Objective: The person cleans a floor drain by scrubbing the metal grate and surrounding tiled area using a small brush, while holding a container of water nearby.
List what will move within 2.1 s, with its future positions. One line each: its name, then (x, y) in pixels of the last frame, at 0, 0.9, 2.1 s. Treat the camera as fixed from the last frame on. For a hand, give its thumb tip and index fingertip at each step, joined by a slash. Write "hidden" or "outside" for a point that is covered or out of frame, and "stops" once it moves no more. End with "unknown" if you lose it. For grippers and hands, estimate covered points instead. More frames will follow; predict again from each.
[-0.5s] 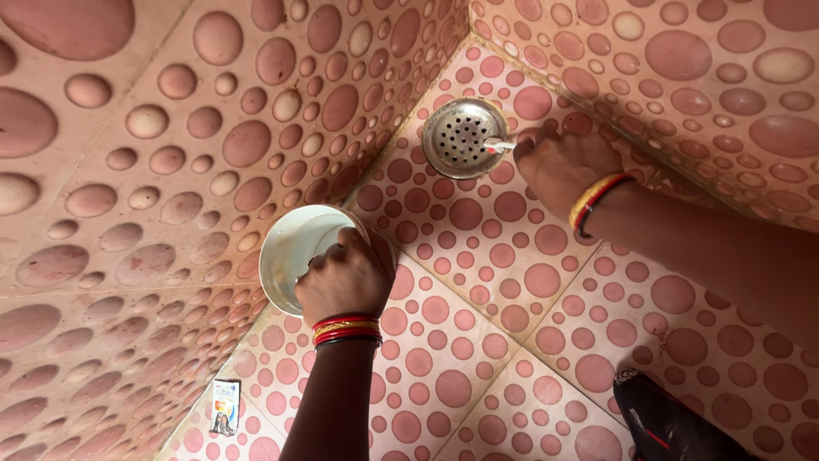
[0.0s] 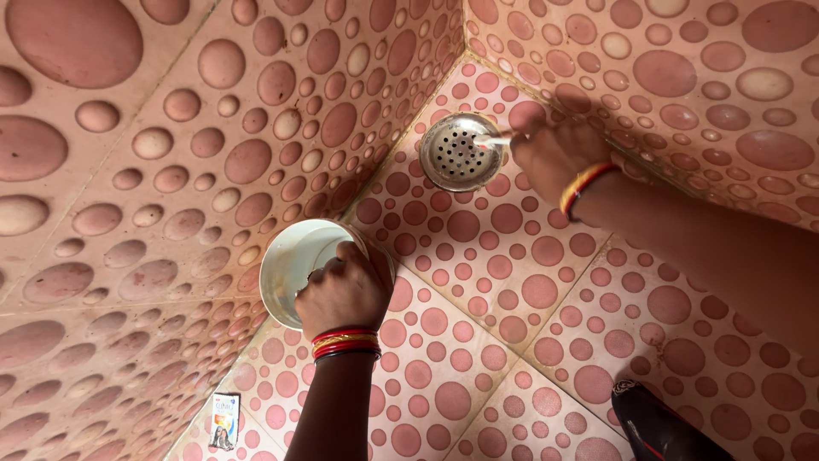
small white toothbrush: (498, 138) hidden (466, 178)
right hand: (537, 166)/(533, 145) (512, 152)/(500, 128) (507, 196)/(500, 192)

